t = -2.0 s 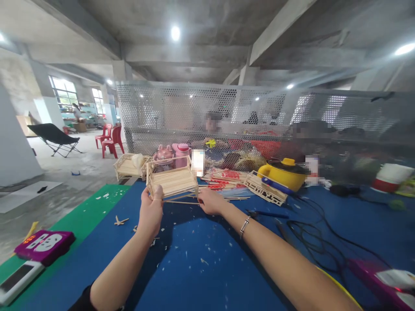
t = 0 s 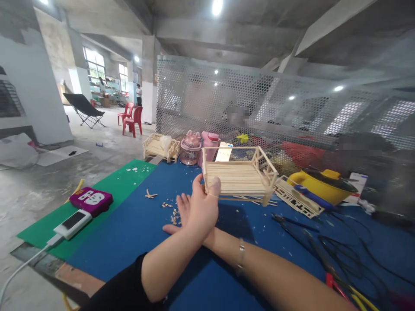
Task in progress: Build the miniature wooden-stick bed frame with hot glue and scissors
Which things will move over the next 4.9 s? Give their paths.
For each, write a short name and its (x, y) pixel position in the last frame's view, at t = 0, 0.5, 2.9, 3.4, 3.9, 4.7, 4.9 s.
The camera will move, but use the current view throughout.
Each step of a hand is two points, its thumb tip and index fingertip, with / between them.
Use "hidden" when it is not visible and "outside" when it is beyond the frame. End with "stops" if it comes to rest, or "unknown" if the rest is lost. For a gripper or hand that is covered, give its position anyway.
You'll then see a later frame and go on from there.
miniature wooden-stick bed frame: (239, 175) (245, 178) (229, 171) (226, 167) (235, 187) (253, 239) (253, 241)
left hand: (215, 178)/(206, 173) (220, 178)/(211, 170) (210, 174)/(202, 169) (207, 171)/(203, 165) (219, 184)/(211, 176) (215, 184)/(202, 177) (236, 188)/(223, 179)
right hand: (163, 233)/(174, 200) (194, 222)/(197, 195) unknown

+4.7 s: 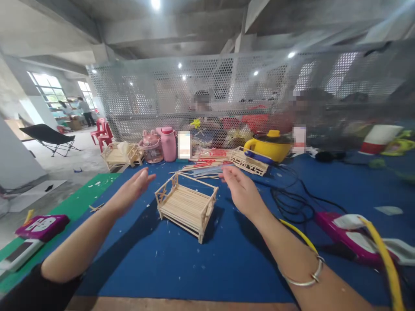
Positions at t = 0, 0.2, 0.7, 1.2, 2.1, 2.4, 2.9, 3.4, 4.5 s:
miniature wooden-stick bed frame: (187, 206) (187, 207) (188, 219) (188, 219) (181, 223) (181, 222) stops
left hand: (150, 171)/(149, 168) (175, 168)/(172, 164) (149, 163)/(148, 160) (168, 200)/(165, 192) unknown
right hand: (224, 171)/(218, 172) (214, 183)/(209, 193) (212, 182)/(210, 200) (197, 205)/(197, 206) (185, 198)/(179, 192) (183, 196)/(178, 197) (175, 197)/(178, 200) (180, 153)/(183, 161) (164, 177)/(164, 187)

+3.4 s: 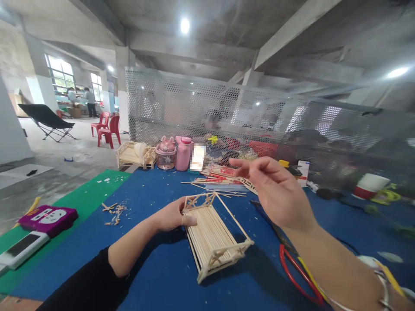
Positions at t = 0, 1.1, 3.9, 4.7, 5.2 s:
miniature wooden-stick bed frame: (211, 235) (212, 237) (249, 248) (228, 240) (213, 209)
left hand: (199, 224)/(203, 199) (199, 224)/(203, 199) outside (187, 196)/(181, 205) (199, 216)/(195, 230)
right hand: (241, 173)/(240, 182) (214, 193)/(206, 201) unknown

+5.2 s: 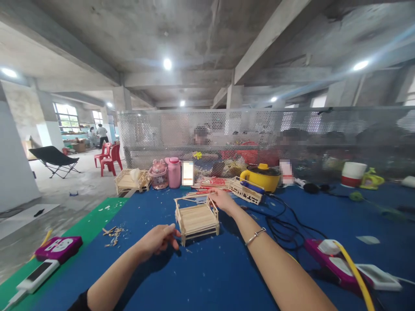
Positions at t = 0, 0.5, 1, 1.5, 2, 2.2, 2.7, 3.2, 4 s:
left hand: (179, 223)/(180, 238) (170, 202)/(167, 199) (177, 240)/(173, 253) (168, 222)/(171, 214) unknown
right hand: (206, 191)/(207, 189) (198, 230)/(203, 236) (224, 237)/(227, 240) (218, 217)/(220, 219) (201, 235)/(202, 223) (205, 223)/(205, 224) (206, 219)/(205, 220) (206, 218)/(205, 216) (209, 216)/(208, 216)

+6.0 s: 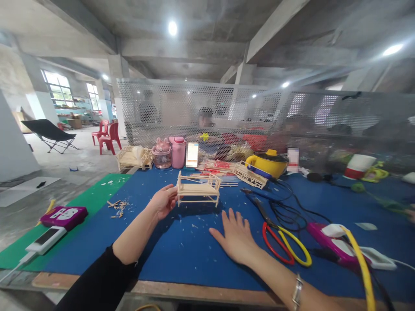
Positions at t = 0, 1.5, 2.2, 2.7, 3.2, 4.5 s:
miniature wooden-stick bed frame: (198, 188) (191, 171) (202, 187) (198, 194) stops
left hand: (179, 186)/(174, 182) (171, 176)/(167, 172) (182, 187)/(178, 182) (179, 194)/(176, 188) (171, 209)/(171, 208) (174, 201)/(174, 203)
right hand: (211, 227)/(223, 211) (193, 227)/(201, 225) (191, 227)/(188, 228) (194, 226)/(192, 228) (201, 214)/(201, 221) (199, 215)/(201, 221)

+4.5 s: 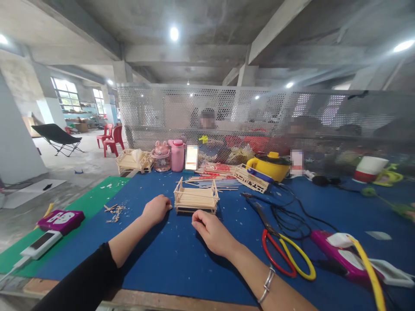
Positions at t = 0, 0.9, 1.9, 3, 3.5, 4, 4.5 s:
scissors with red and yellow handles: (276, 237) (276, 237) (276, 237) (276, 237) (260, 241) (258, 247) (258, 247)
blue-handled cutting pliers: (254, 200) (254, 200) (254, 200) (254, 200) (254, 200) (254, 194) (238, 207)
left hand: (171, 205)/(171, 207) (192, 216)/(195, 216) (174, 185)/(178, 191) (172, 186)/(167, 183) (171, 183)/(166, 181) (170, 185)/(167, 180) (213, 199)/(214, 186)
right hand: (194, 221)/(196, 227) (194, 214)/(193, 219) (197, 224)/(200, 224) (213, 223)/(221, 234) (257, 241)/(261, 241) (259, 196)/(258, 199) (268, 204)/(270, 226)

